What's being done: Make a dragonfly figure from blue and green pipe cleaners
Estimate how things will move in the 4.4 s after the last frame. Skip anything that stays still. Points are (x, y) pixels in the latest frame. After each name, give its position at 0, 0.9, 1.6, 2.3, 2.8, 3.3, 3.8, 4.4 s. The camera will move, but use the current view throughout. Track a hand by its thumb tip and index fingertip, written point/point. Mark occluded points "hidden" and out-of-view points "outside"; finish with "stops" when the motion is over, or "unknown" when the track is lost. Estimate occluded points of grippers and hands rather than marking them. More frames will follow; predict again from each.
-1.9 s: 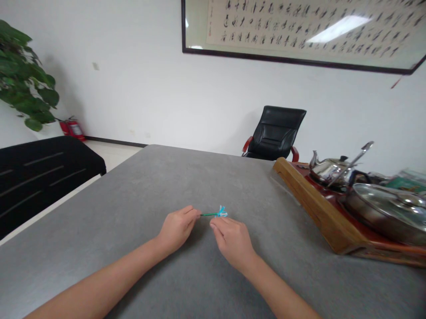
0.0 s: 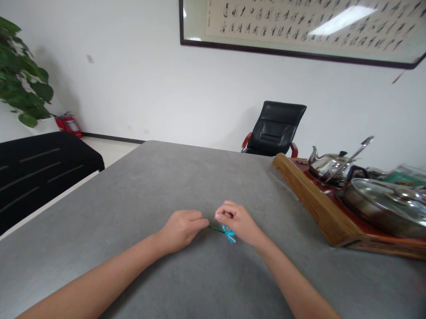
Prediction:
blue beaded dragonfly ornament with green stem: (226, 232) (214, 203) (210, 197) (214, 204) (213, 204) (217, 205) (221, 207) (215, 203)
left hand: (203, 225)/(207, 228) (208, 213)/(205, 218) (202, 208)/(200, 217) (207, 214)/(207, 222) (206, 214)/(206, 220) (208, 215)/(207, 223) (211, 220)/(210, 227) (207, 213)/(206, 222)
right hand: (215, 215)/(218, 223) (211, 218)/(211, 224) (220, 210)/(217, 206) (214, 213)/(214, 207) (214, 210)/(216, 212) (224, 209)/(222, 209) (224, 203)/(223, 203) (203, 219)/(206, 216)

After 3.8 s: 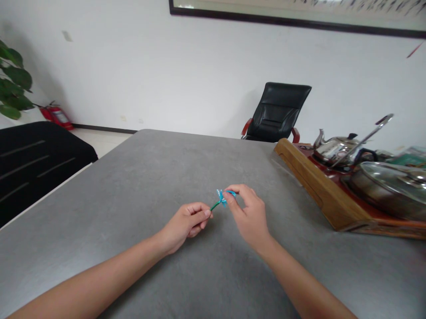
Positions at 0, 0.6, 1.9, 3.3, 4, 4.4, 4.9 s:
blue beaded dragonfly ornament with green stem: (222, 198) (216, 193) (212, 193) (205, 183) (211, 190) stops
left hand: (213, 211)/(212, 218) (208, 204)/(207, 213) (208, 204)/(208, 208) (202, 193)/(204, 196) (208, 200)/(207, 205) (207, 204)/(211, 203) (202, 194)/(204, 199)
right hand: (227, 194)/(225, 194) (203, 210)/(207, 207) (210, 208)/(213, 214) (235, 199)/(230, 198) (209, 205)/(213, 214) (217, 214)/(225, 224) (232, 217)/(227, 228)

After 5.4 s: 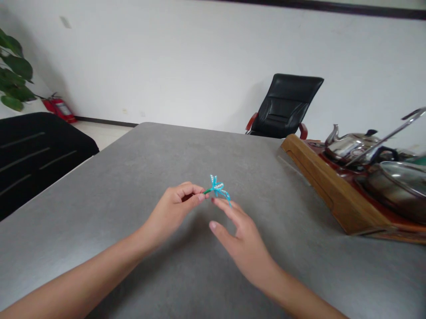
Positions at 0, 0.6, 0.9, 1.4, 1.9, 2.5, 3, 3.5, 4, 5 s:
blue beaded dragonfly ornament with green stem: (216, 189) (217, 191) (217, 189) (218, 193) (220, 191) (227, 202) (226, 242) (218, 232) (216, 198) (224, 214)
left hand: (207, 195)/(210, 200) (213, 202)/(212, 207) (209, 197)/(211, 201) (207, 199)/(212, 206) (210, 202)/(211, 202) (210, 205)/(207, 209) (207, 233)/(208, 237) (201, 220)/(203, 226) (202, 202)/(199, 206) (205, 213)/(202, 218)
right hand: (214, 221)/(209, 199) (216, 207)/(220, 217) (220, 206)/(223, 214) (205, 214)/(204, 203) (216, 203)/(216, 207) (215, 207)/(217, 212) (213, 209)/(215, 215) (215, 216)/(211, 224) (217, 225)/(215, 235) (214, 211)/(219, 218)

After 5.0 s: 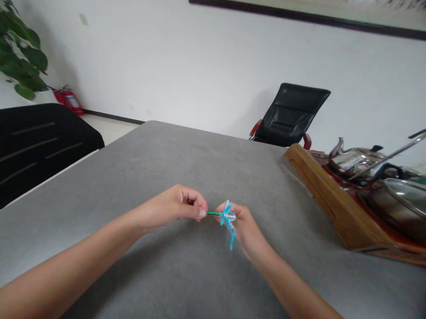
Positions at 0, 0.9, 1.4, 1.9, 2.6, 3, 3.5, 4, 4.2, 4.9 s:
blue beaded dragonfly ornament with green stem: (226, 217) (216, 245) (216, 212) (217, 192) (222, 198) (222, 244) (213, 247) (212, 222) (214, 211) (216, 197)
left hand: (207, 215)/(204, 219) (199, 232)/(201, 239) (200, 211)/(200, 218) (201, 195)/(198, 199) (204, 200)/(201, 206) (200, 235)/(201, 236) (195, 234)/(197, 240) (194, 218)/(196, 224) (197, 208)/(197, 214) (200, 198)/(197, 202)
right hand: (215, 214)/(220, 222) (218, 213)/(218, 223) (214, 225)/(213, 237) (215, 224)/(213, 234) (211, 213)/(216, 220) (213, 215)/(217, 220) (214, 214)/(218, 222) (212, 230)/(210, 240) (213, 231)/(210, 240) (213, 227)/(209, 234)

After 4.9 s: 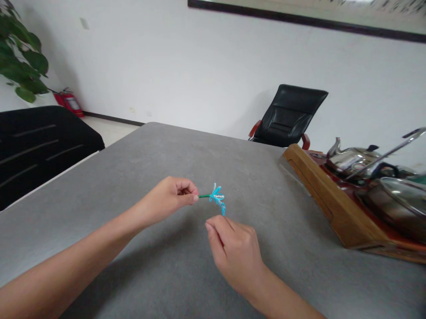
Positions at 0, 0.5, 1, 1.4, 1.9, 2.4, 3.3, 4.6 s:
blue beaded dragonfly ornament with green stem: (215, 197) (216, 196) (217, 195) (218, 196) (221, 221) (213, 242) (212, 205) (220, 203)
left hand: (200, 198)/(196, 202) (199, 198)/(197, 202) (200, 198)/(197, 201) (199, 199)/(197, 204) (201, 217)/(200, 221) (194, 233)/(197, 237) (196, 204)/(194, 210) (202, 203)/(198, 208)
right hand: (212, 226)/(209, 233) (213, 224)/(210, 231) (214, 221)/(209, 226) (212, 216)/(209, 225) (212, 214)/(216, 220) (215, 207)/(216, 216) (213, 228)/(208, 235) (211, 213)/(207, 220)

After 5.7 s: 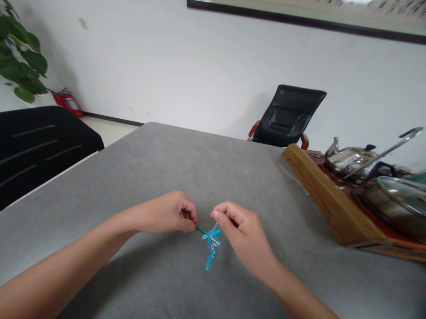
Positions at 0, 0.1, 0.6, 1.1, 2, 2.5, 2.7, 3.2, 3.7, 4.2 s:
blue beaded dragonfly ornament with green stem: (210, 239) (211, 234) (211, 197) (214, 191) (217, 237) (211, 241) (210, 237) (209, 230) (212, 201) (212, 195)
left hand: (192, 228)/(195, 234) (191, 224)/(195, 229) (196, 198)/(194, 203) (198, 194)/(195, 200) (197, 228)/(197, 232) (193, 229)/(196, 234) (192, 225)/(196, 231) (193, 218)/(193, 225) (197, 201)/(194, 206) (198, 198)/(196, 203)
right hand: (216, 212)/(213, 225) (214, 216)/(212, 229) (214, 224)/(208, 230) (214, 218)/(208, 220) (214, 209)/(212, 217) (216, 211)/(214, 222) (215, 216)/(211, 227) (214, 225)/(209, 236) (212, 226)/(206, 234) (213, 222)/(206, 228)

